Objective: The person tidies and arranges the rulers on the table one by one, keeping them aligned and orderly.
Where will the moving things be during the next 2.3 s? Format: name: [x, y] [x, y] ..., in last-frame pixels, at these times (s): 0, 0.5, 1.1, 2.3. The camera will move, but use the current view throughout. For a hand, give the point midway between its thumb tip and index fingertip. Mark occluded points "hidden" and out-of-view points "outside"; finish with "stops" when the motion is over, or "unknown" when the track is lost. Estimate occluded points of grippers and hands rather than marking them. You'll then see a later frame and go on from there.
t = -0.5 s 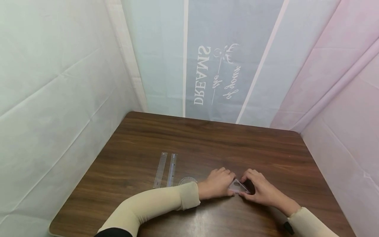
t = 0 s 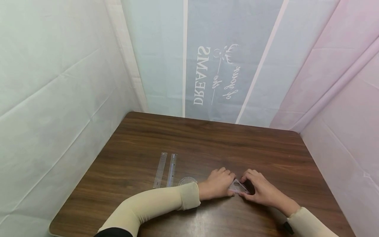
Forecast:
left hand: [238, 189] [238, 189] [238, 188] [228, 171]

